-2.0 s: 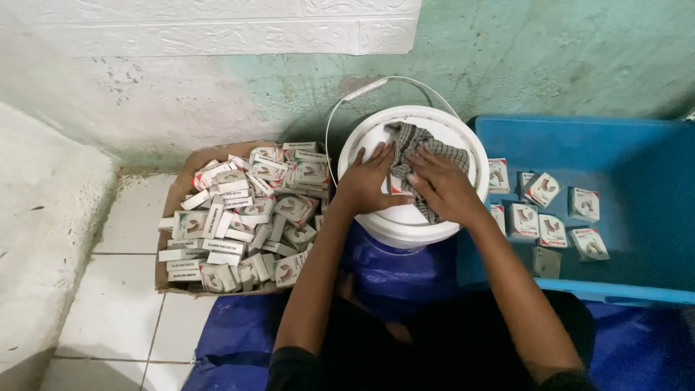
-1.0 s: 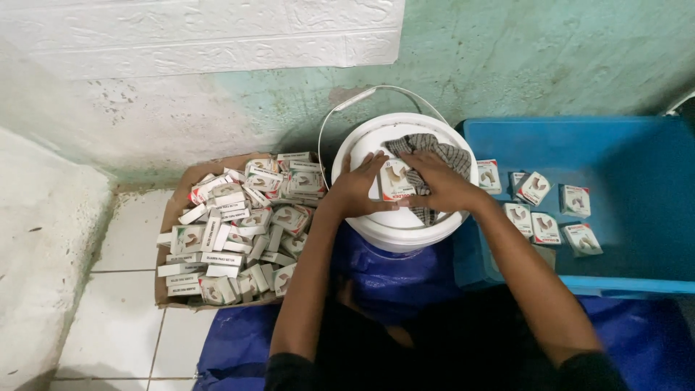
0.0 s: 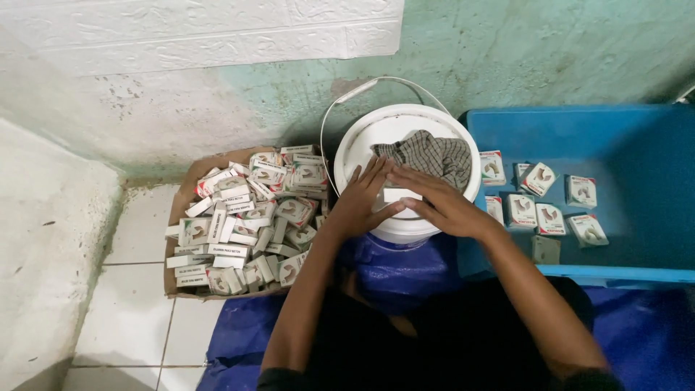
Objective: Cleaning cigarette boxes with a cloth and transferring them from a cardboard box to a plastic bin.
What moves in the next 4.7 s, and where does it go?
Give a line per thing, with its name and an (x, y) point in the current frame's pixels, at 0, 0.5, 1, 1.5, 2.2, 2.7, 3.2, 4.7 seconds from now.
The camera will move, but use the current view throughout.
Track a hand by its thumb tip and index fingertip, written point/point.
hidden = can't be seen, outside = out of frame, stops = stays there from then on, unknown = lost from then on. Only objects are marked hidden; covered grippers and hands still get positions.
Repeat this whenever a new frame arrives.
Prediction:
grey checked cloth: (430, 159) (416, 169) (423, 168) (418, 176) (419, 173) (420, 174) (423, 173) (415, 173)
small white box with red and green print: (400, 193) (399, 194) (384, 186) stops
left hand: (405, 208)/(392, 162) (398, 223)/(392, 169) (394, 205)/(377, 156) (391, 208)/(379, 153) (392, 210)/(381, 154) (396, 209)/(380, 154) (394, 206)/(379, 155) (388, 203)/(376, 147)
right hand: (406, 202)/(389, 176) (412, 160)/(405, 142) (391, 185)/(384, 180) (397, 184)/(397, 191) (397, 184)/(385, 177) (403, 185)/(389, 188) (392, 186)/(381, 171) (389, 196)/(380, 189)

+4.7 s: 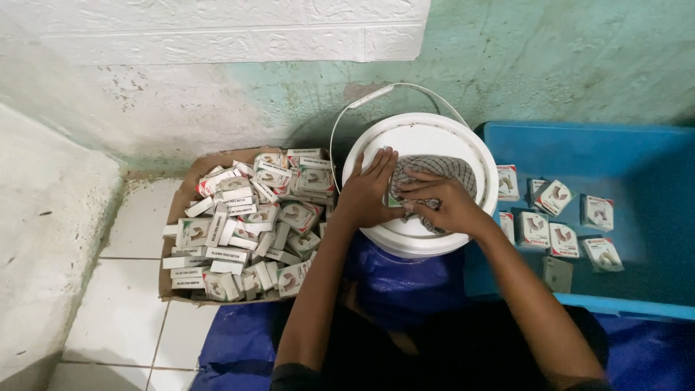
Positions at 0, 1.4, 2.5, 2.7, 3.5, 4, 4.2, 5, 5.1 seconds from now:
left hand: (405, 211)/(396, 151) (393, 211)/(396, 152) (387, 211)/(396, 153) (392, 212)/(397, 152) stops
right hand: (408, 204)/(399, 197) (413, 187)/(407, 195) (402, 195)/(394, 184) (413, 186)/(405, 195) (402, 189)/(395, 179) (409, 185)/(405, 195) (399, 199)/(395, 187) (413, 176)/(403, 184) (401, 184)/(394, 177)

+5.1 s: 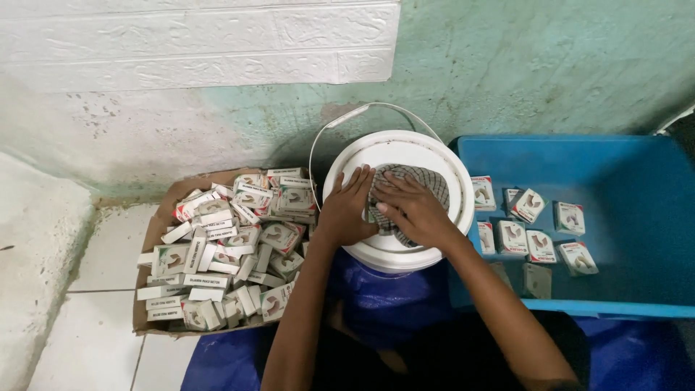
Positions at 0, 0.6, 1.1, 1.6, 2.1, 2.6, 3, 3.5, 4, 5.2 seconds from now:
left hand: (373, 225)/(373, 169) (373, 228)/(374, 169) (363, 219)/(372, 169) (372, 225)/(374, 169) (367, 222)/(374, 169) (375, 228)/(374, 170) (372, 226)/(375, 169) (367, 220)/(375, 169) (377, 229)/(376, 170) (396, 229)/(371, 175)
right hand: (378, 204)/(372, 197) (391, 191)/(393, 215) (379, 210)/(376, 207) (385, 202)/(386, 210) (376, 210)/(373, 199) (387, 201)/(384, 211) (390, 199)/(389, 210) (378, 212)/(375, 210) (388, 197)/(390, 213) (424, 173)/(413, 168)

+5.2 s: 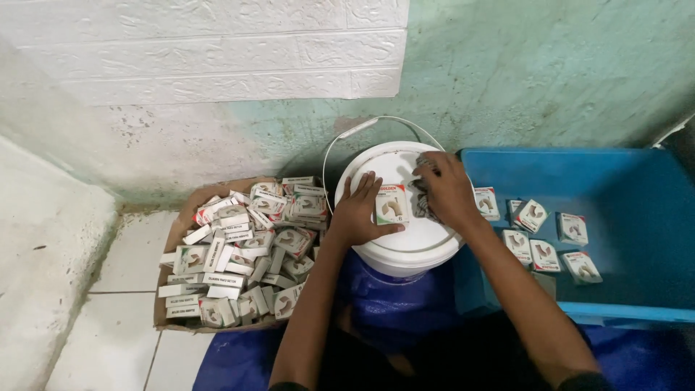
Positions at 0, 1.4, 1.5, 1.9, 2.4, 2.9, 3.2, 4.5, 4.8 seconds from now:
grey checked cloth: (427, 190) (312, 210) stops
small white box with red and green print: (391, 205) (455, 184) (457, 177) (472, 173) (477, 163) (580, 261) stops
small white box with red and green print: hidden hidden hidden hidden hidden hidden hidden (354, 186) (380, 189)
left hand: (402, 230)/(379, 181) (449, 208)/(439, 156) (454, 202)/(445, 153) (477, 194)/(464, 151) (460, 151)/(460, 139) (489, 193)/(476, 138) (475, 238)/(475, 178) (348, 200)/(346, 180) (376, 212)/(372, 179)
right hand: (427, 177)/(417, 172) (457, 210)/(446, 163) (460, 206)/(454, 159) (487, 191)/(472, 148) (487, 171)/(469, 134) (492, 174)/(498, 132) (472, 235)/(482, 181) (355, 202)/(351, 183) (385, 213)/(375, 186)

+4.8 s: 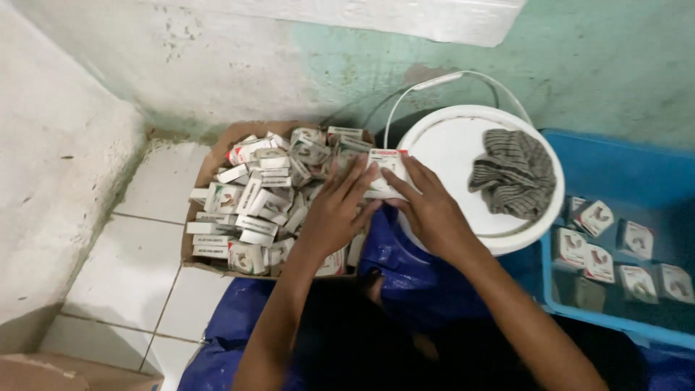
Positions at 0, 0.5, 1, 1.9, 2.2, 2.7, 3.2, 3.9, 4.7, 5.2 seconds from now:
grey checked cloth: (514, 174) (432, 180) (426, 182) (416, 187) (417, 185) (417, 185) (419, 186) (417, 190) (419, 181) (419, 188)
small white box with red and green print: (387, 174) (390, 197) (389, 198) (386, 198) (385, 197) (387, 197) stops
left hand: (382, 201)/(378, 163) (405, 223)/(395, 171) (403, 223)/(387, 169) (402, 214)/(384, 166) (403, 217)/(382, 162) (403, 219)/(381, 161) (400, 217)/(382, 164) (403, 218)/(388, 160) (404, 215)/(387, 161) (397, 213)/(387, 160)
right hand: (392, 202)/(381, 170) (424, 196)/(425, 164) (403, 207)/(409, 212) (393, 204)/(397, 213) (392, 201)/(389, 202) (397, 195)/(391, 199) (396, 205)/(395, 209) (402, 191)/(408, 212) (393, 191)/(390, 193) (403, 191)/(405, 208)

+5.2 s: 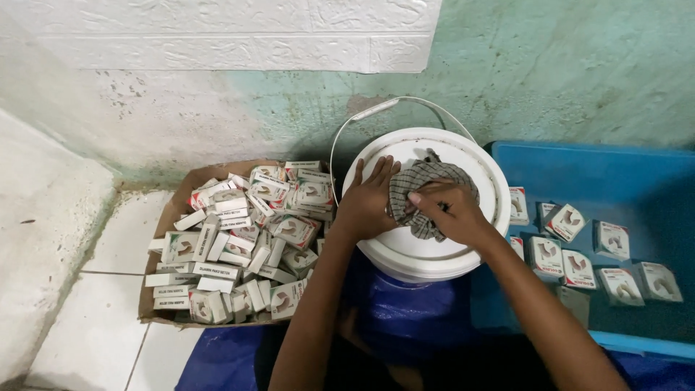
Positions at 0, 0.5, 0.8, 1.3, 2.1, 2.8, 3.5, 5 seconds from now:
right hand: (414, 195)/(414, 213) (406, 198)/(398, 195) (403, 200)/(398, 195) (416, 180)/(436, 219) (417, 188)/(411, 202) (416, 193)/(408, 200) (408, 195)/(403, 193) (408, 196)/(406, 188)

